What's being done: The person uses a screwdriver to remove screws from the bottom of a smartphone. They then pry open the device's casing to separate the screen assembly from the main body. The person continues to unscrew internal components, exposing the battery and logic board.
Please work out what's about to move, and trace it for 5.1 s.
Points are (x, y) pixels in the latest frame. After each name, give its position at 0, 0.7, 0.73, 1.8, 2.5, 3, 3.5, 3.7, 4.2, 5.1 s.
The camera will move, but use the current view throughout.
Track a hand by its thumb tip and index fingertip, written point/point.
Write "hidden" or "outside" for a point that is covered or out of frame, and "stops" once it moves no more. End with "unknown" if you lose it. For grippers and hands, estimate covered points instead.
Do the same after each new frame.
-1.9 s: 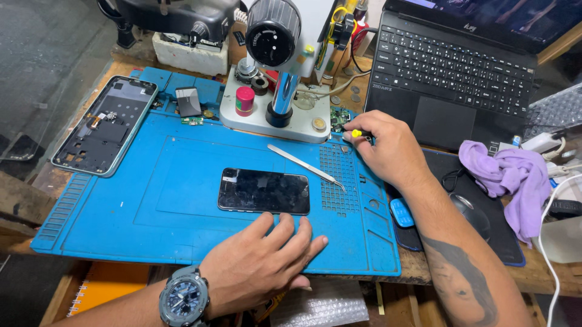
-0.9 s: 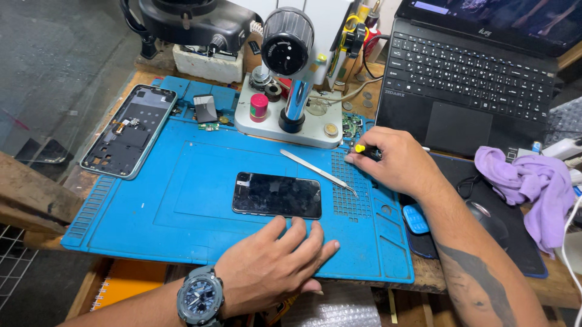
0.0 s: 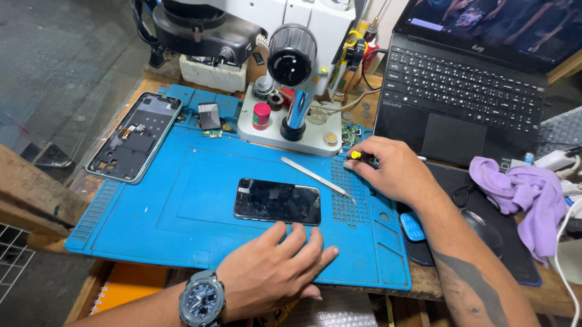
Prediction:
black-screen smartphone: (277, 202) (277, 202) (277, 202) (277, 202) (277, 202) (277, 202) (277, 202) (277, 202) (292, 204) (318, 169)
black screwdriver with yellow cap: (364, 157) (362, 155) (362, 156) (364, 151) (367, 150) (354, 165) (356, 165) (355, 165) (354, 166) hidden
left hand: (318, 298)/(334, 245) (318, 296)/(333, 244) (317, 296)/(333, 244) (319, 297)/(333, 244) (307, 272)/(284, 251) (292, 234)/(287, 197) (301, 191)/(274, 166) (293, 231)/(284, 181) (298, 231)/(288, 189) (317, 202)/(320, 148)
right hand: (348, 166)/(352, 156) (348, 165)/(351, 155) (348, 165)/(352, 155) (359, 156)/(357, 149) (361, 157)/(360, 147) (348, 169)/(347, 160) (348, 169)/(349, 161) (345, 171)/(346, 162) (342, 174)/(342, 163) (322, 210)/(338, 130)

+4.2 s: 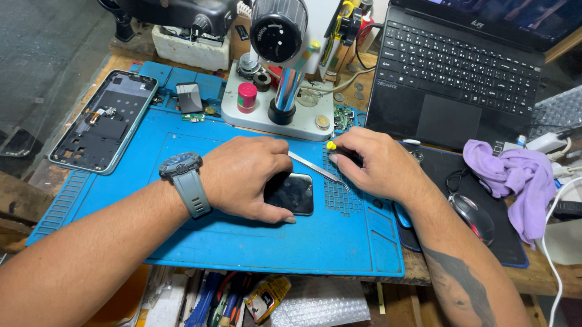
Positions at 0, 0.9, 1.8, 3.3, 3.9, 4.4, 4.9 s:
black-screen smartphone: (280, 193) (308, 155) (311, 168) (304, 153) (300, 150) stops
left hand: (286, 221)/(276, 176) (307, 191)/(310, 132) (301, 195)/(319, 134) (308, 186)/(305, 117) (307, 177)/(291, 76) (309, 178)/(304, 92) (305, 181)/(307, 92)
right hand: (333, 160)/(334, 149) (312, 200)/(329, 112) (312, 200)/(347, 131) (323, 170)/(340, 108) (312, 195)/(327, 115) (325, 176)/(327, 143) (321, 173)/(324, 140)

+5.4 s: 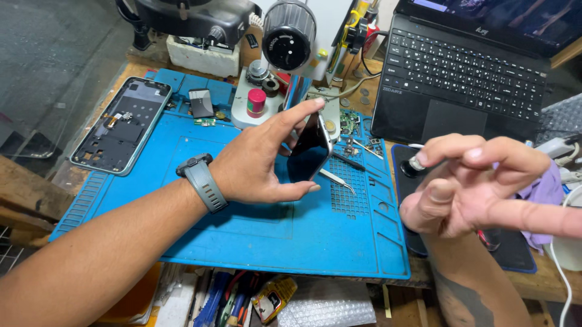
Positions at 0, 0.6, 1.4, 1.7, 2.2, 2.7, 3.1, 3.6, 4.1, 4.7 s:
left hand: (312, 190)/(318, 102) (314, 189)/(329, 114) (317, 179)/(320, 104) stops
right hand: (425, 173)/(523, 169) (405, 192)/(459, 161) (351, 168)/(347, 144) (351, 167)/(345, 145) (351, 162)/(347, 142) (353, 162)/(348, 149) (352, 165)/(346, 150) (350, 160)/(348, 147) (351, 161)/(347, 151) (350, 165)/(348, 157)

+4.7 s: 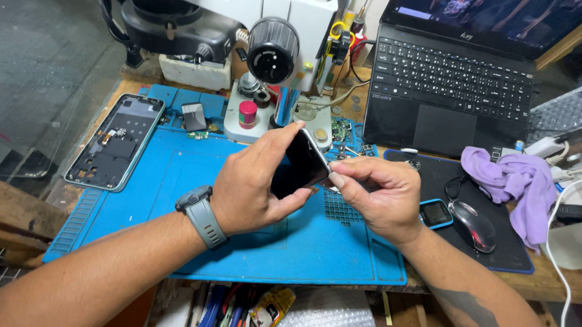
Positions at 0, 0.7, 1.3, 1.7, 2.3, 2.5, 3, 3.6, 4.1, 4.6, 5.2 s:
black-screen smartphone: (300, 166) (305, 174) (302, 175) (301, 175) (302, 178) (305, 177) (305, 176) (305, 175) (298, 166) (309, 175) (306, 173)
left hand: (306, 192)/(299, 120) (319, 201)/(319, 149) (317, 201)/(318, 154) (319, 202)/(313, 154) (318, 200)/(317, 154) (318, 198)/(320, 150) (320, 196)/(319, 154) (318, 189)/(316, 153) (319, 191)/(304, 133) (306, 193)/(319, 136) (301, 191)/(318, 138)
right hand: (338, 178)/(336, 169) (339, 176)/(336, 162) (335, 174)/(331, 159) (330, 174)/(326, 160) (326, 177)/(324, 164) (334, 172)/(328, 161) (329, 174)/(327, 158) (326, 175)/(327, 159) (327, 174)/(330, 160) (331, 178)/(334, 167) (328, 172)/(329, 161)

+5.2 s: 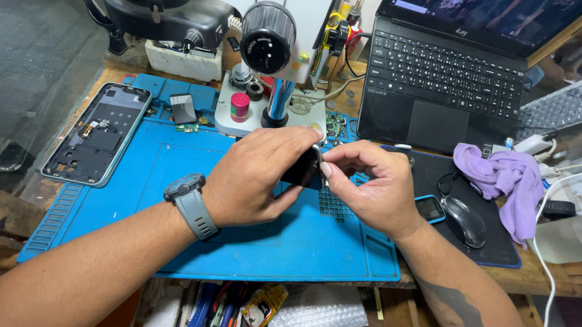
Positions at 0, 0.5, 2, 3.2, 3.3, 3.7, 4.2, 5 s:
black-screen smartphone: (305, 169) (305, 168) (286, 174) (296, 192) (293, 194) (288, 206) (275, 206) (277, 203)
black screwdriver with yellow cap: hidden hidden (331, 164) (331, 164) (331, 164) (331, 164) (329, 163) (351, 125)
left hand: (299, 187)/(318, 132) (298, 186)/(317, 133) (280, 203)/(299, 146) (302, 220)/(314, 158) (298, 218)/(311, 154) (272, 211)/(290, 131) (234, 226)/(238, 144) (243, 225)/(243, 163)
right hand: (327, 167)/(328, 157) (328, 170)/(328, 164) (333, 184)/(329, 154) (327, 241)/(320, 186) (327, 242)/(320, 187) (322, 235)/(316, 191) (333, 166)/(335, 144) (350, 131)/(351, 120)

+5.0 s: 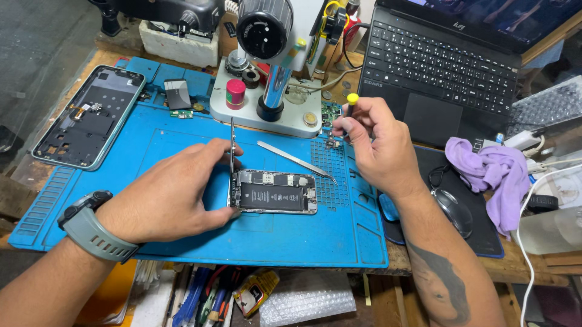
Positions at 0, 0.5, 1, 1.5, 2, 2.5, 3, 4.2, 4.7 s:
black-screen smartphone: (271, 192) (278, 202) (274, 208) (268, 210) stops
black screwdriver with yellow cap: (350, 111) (320, 132) (273, 157) (259, 162) (246, 167) (243, 166) (245, 164) (248, 168) (251, 165)
left hand: (237, 213)/(237, 150) (242, 224)/(250, 164) (241, 230)/(247, 169) (239, 233)/(237, 179) stops
right hand: (346, 120)/(348, 109) (318, 147)/(332, 100) (277, 176)/(286, 137) (271, 181)/(276, 144) (261, 185)/(267, 150) (262, 179)/(259, 147) (266, 177)/(264, 144) (266, 187)/(265, 154) (269, 182)/(270, 145)

